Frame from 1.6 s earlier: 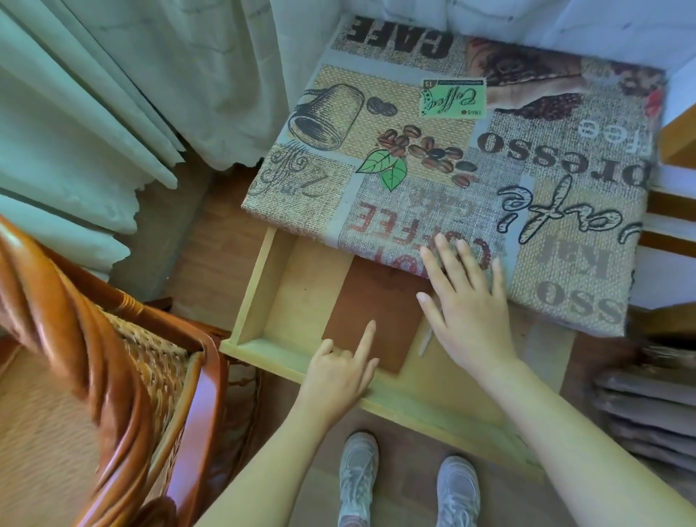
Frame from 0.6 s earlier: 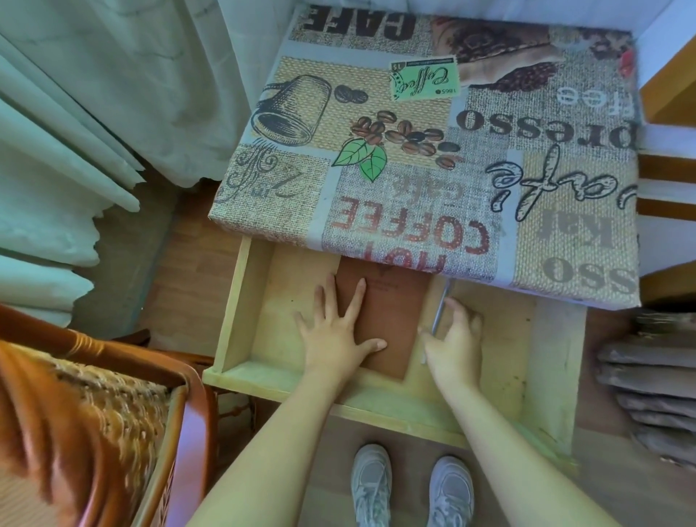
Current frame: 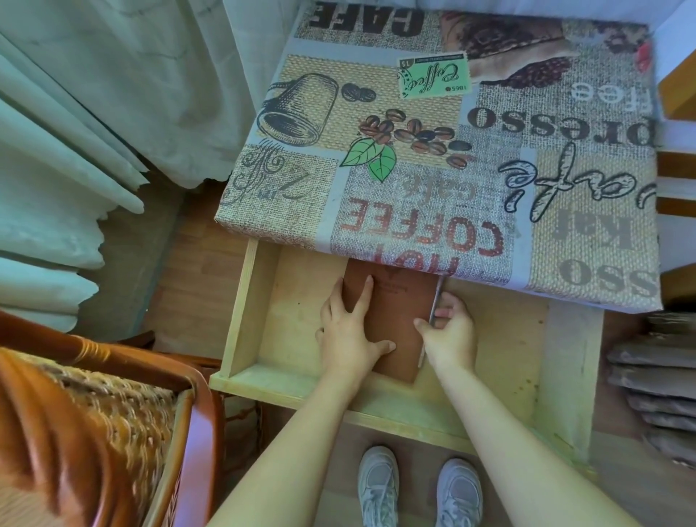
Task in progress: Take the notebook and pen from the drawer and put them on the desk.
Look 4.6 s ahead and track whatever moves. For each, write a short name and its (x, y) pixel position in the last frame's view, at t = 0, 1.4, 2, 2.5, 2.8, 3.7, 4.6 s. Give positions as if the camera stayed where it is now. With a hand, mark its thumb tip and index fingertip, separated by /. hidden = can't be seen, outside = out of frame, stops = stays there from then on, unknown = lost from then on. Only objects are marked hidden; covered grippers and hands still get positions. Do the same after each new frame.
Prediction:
brown notebook: (389, 315) (390, 336) (369, 392) (381, 356) (409, 275) (444, 178) (441, 176)
light gray pen: (431, 321) (443, 349) (447, 423) (475, 388) (500, 295) (510, 185) (508, 199)
left hand: (396, 342)/(369, 273) (360, 336)/(344, 277) (331, 389)/(312, 312) (337, 352)/(311, 264) (364, 282)/(336, 205) (408, 188)/(388, 148) (407, 286)/(389, 226)
right hand: (414, 320)/(437, 294) (427, 335)/(442, 309) (421, 383)/(436, 324) (441, 350)/(460, 283) (464, 275)/(489, 211) (476, 191)/(488, 156) (403, 245)/(418, 196)

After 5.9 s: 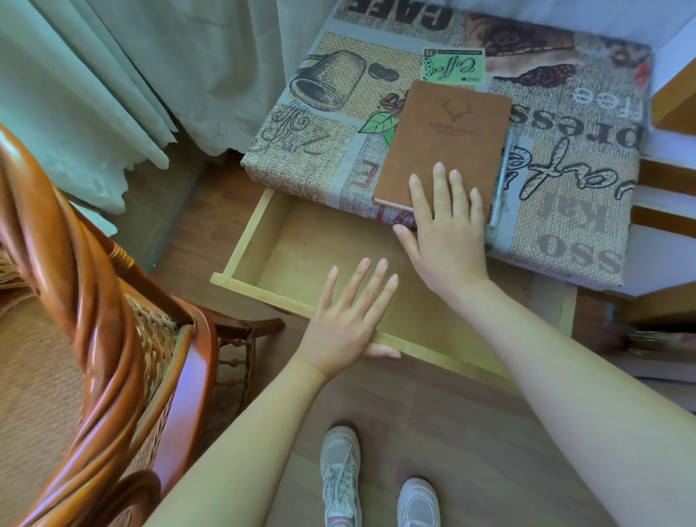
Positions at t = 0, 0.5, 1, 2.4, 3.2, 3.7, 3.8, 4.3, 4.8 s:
light wooden drawer: (397, 297) (395, 292) (409, 269) (408, 260) (407, 266) (403, 256) stops
left hand: (404, 344)/(385, 271) (403, 347)/(389, 272) (414, 303)/(393, 221) (398, 209)/(399, 199) (400, 215)/(402, 201) (415, 152)/(394, 106) (432, 153)/(409, 90) (420, 144)/(398, 112) (420, 151)/(416, 103)
right hand: (401, 222)/(422, 178) (399, 222)/(421, 179) (409, 221)/(421, 179) (407, 224)/(420, 183) (412, 224)/(422, 187) (492, 187)/(497, 165) (500, 180)/(508, 157) (495, 167)/(509, 160) (483, 161)/(492, 160)

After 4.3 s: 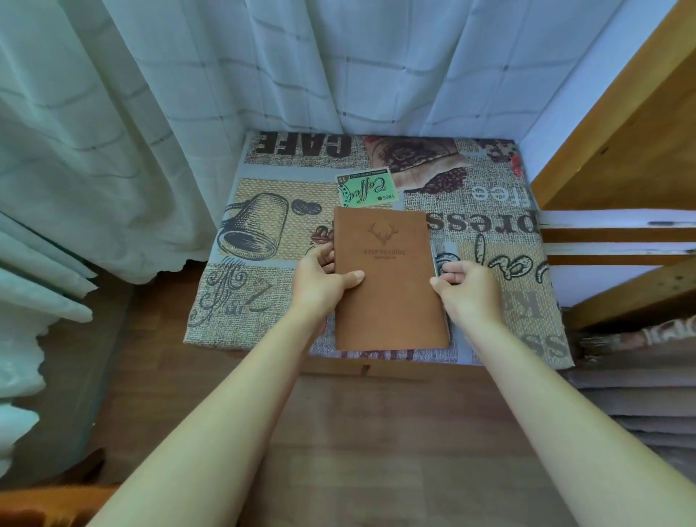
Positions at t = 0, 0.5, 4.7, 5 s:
left hand: (362, 276)/(331, 244) (364, 288)/(347, 241) unknown
right hand: (433, 279)/(442, 266) (421, 277)/(428, 272) unknown

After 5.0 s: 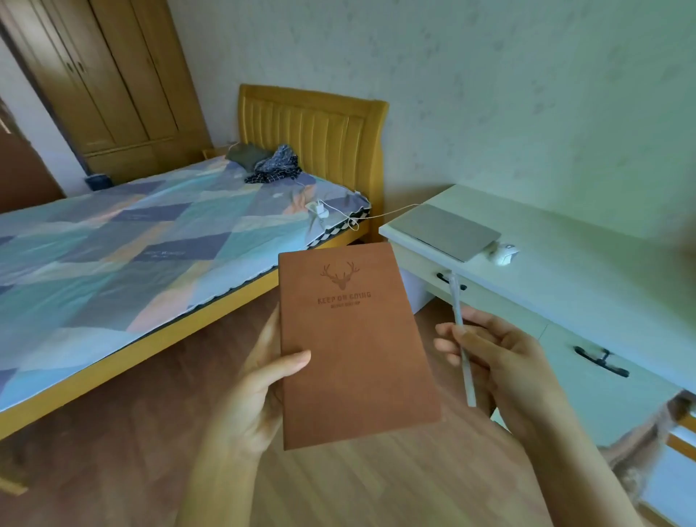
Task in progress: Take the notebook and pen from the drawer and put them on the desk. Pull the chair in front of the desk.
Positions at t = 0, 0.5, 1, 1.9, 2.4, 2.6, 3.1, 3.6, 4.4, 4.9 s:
brown notebook: hidden hidden (478, 210) (548, 270) stops
light gray pen: (462, 339) (495, 269) (541, 247) (600, 297) (592, 293) stops
right hand: (456, 330)/(452, 314) (489, 255)/(490, 246) (536, 231)/(541, 227) (592, 295)/(594, 290) (570, 287)/(594, 286) (571, 289)/(592, 287) (585, 284)/(598, 280) (595, 267)/(607, 263) outside unknown

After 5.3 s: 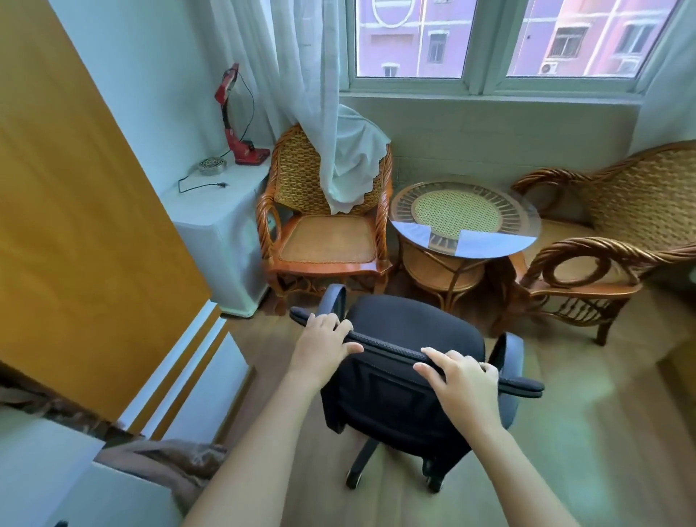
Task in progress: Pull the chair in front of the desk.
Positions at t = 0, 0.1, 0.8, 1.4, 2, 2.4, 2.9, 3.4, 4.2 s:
black office chair: (408, 380) (409, 386) (365, 482) outside outside outside hidden hidden hidden
left hand: (362, 342)/(347, 327) (359, 347)/(346, 333) (290, 483)/(272, 464) outside unknown
right hand: (418, 362)/(424, 347) (418, 367)/(423, 352) (369, 506)/(377, 484) outside outside unknown

